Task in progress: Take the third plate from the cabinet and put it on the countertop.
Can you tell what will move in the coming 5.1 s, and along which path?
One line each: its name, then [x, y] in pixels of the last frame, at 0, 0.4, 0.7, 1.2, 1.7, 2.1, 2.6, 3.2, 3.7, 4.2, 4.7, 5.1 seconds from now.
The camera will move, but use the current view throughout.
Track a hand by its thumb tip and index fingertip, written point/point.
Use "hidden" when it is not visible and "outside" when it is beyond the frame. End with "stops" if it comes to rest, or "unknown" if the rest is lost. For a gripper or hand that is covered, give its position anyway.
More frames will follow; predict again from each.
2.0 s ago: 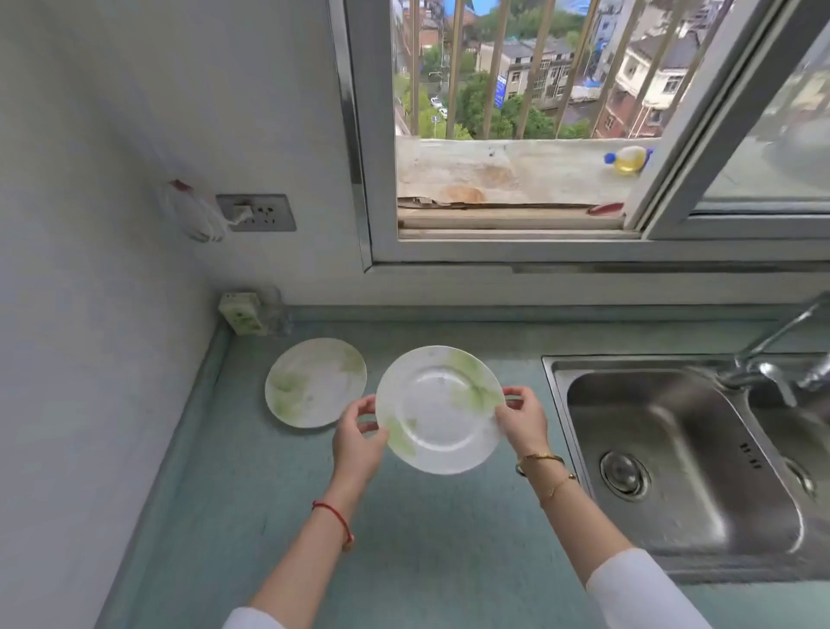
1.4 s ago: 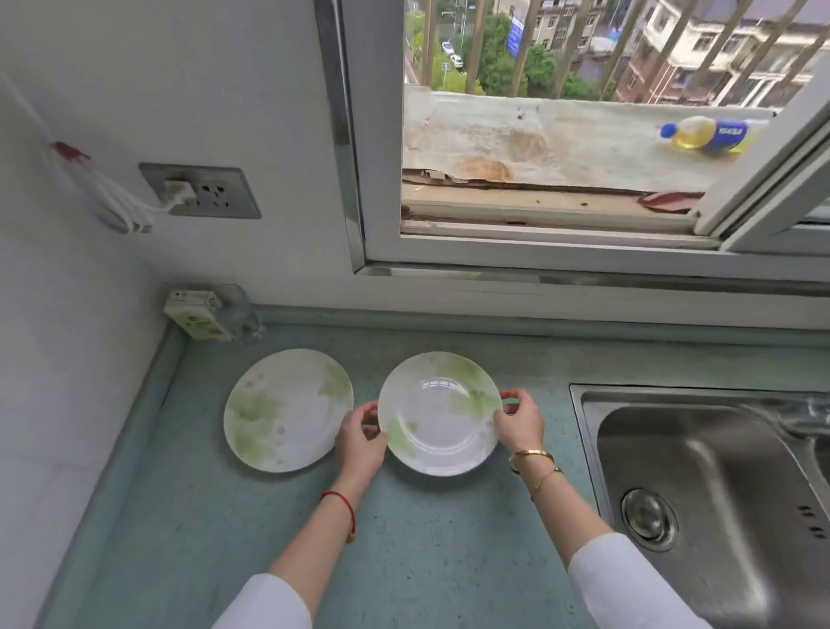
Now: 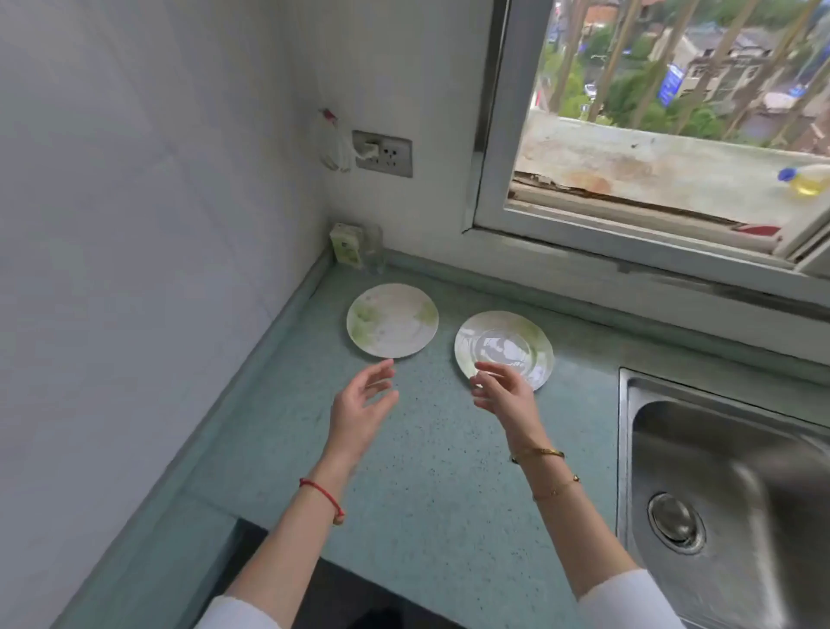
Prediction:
left hand: [397, 393]/[393, 364] [321, 617]/[292, 581] outside unknown
right hand: [480, 375]/[477, 367] [429, 495]/[415, 480] outside unknown

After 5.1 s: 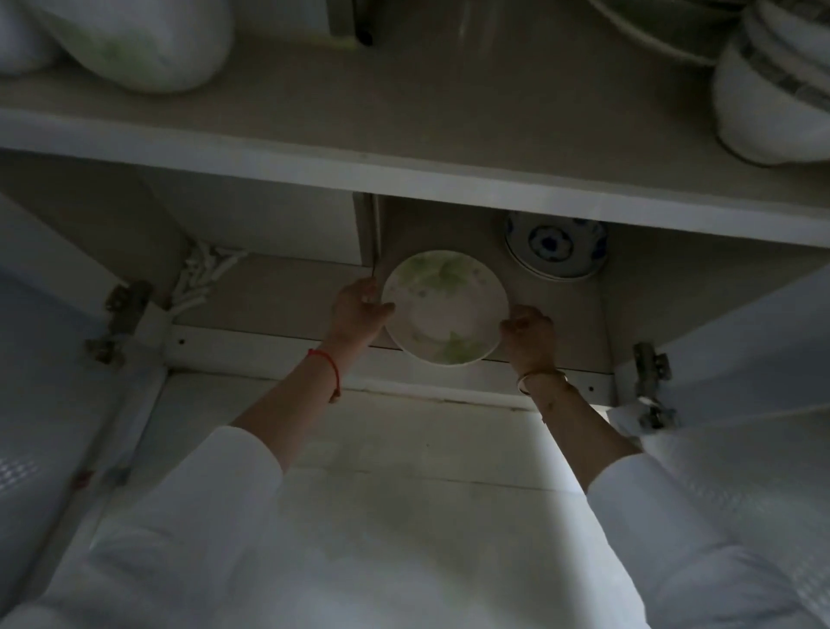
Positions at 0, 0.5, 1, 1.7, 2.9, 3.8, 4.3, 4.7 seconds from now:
white plate with green leaf pattern: [445, 307] [445, 307] [445, 319] [512, 445] hidden hidden hidden hidden
left hand: [397, 309]/[386, 291] [384, 320]/[393, 307] [372, 334]/[374, 321] [194, 513]/[210, 340] unknown
right hand: [506, 324]/[505, 334] [504, 331]/[501, 317] [510, 335]/[507, 326] [782, 491]/[751, 383] unknown

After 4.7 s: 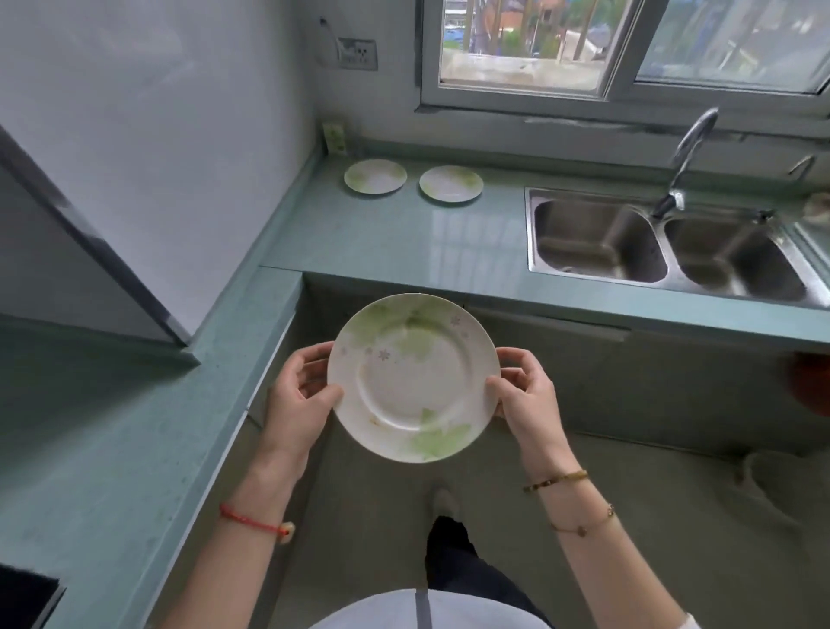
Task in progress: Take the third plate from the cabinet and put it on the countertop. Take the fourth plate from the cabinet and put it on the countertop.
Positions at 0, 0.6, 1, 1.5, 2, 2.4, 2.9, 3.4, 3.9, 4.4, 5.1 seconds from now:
white plate with green leaf pattern: [414, 377] [387, 223] [357, 207] [349, 221] [348, 223] [351, 222] [351, 222] [351, 222] hidden hidden hidden
left hand: [340, 390]/[338, 348] [340, 238]/[332, 213] [321, 221]/[316, 203] [316, 231]/[315, 219] [316, 230]/[315, 219] [306, 211]/[299, 202] [313, 241]/[294, 230] [387, 414]/[355, 430] outside unknown
right hand: [489, 386]/[486, 359] [436, 219]/[432, 206] [398, 203]/[396, 198] [385, 222]/[385, 218] [384, 222]/[385, 219] [382, 192]/[380, 193] [362, 197]/[355, 201] [349, 328]/[341, 337] outside outside unknown

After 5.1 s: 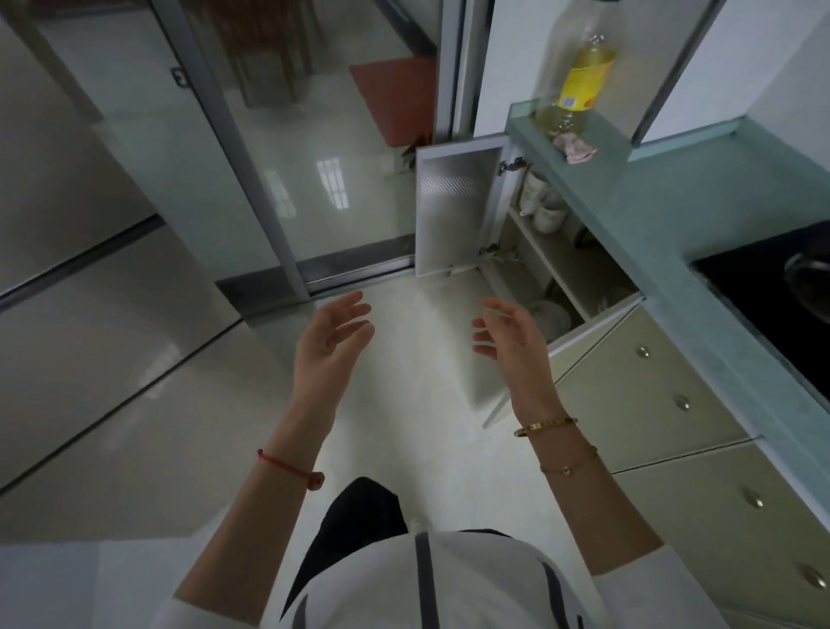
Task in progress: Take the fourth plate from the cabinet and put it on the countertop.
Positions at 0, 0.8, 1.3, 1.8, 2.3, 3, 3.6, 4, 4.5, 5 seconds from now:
white plate with green leaf pattern: [550, 319] [550, 319] [550, 319] [550, 319] [547, 317] [548, 325] [528, 306] [520, 274] [539, 228] [571, 269]
left hand: [370, 330]/[362, 300] [458, 132]/[465, 118] [520, 155]/[529, 144] [527, 245]/[533, 240] [533, 299]/[536, 292] [531, 307]/[538, 305] [511, 285]/[518, 279] [502, 250]/[514, 242] [519, 191]/[539, 180] [568, 210]/[603, 201]
right hand: [487, 314]/[482, 304] [515, 174]/[518, 174] [570, 200]/[570, 200] [552, 280]/[551, 278] [549, 329]/[547, 332] [553, 338]/[557, 340] [538, 319]/[543, 319] [534, 288]/[539, 288] [549, 243]/[557, 244] [553, 285]/[565, 288]

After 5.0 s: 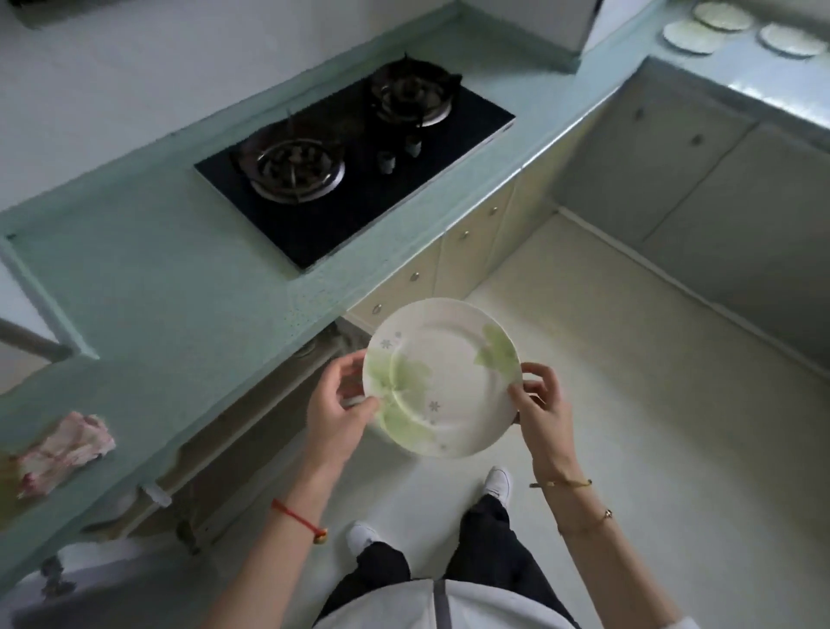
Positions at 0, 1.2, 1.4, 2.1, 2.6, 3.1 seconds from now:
white plate with green leaf pattern: [442, 377] [780, 142] [795, 97] [817, 32] [789, 38] [770, 59]
left hand: [380, 401]/[372, 357] [728, 134]/[745, 100] [749, 86]/[761, 58] [781, 27]/[788, 4] [761, 33]/[759, 21] [746, 51]/[744, 45]
right hand: [512, 387]/[512, 374] outside outside outside [829, 43]/outside [802, 71]/[802, 70]

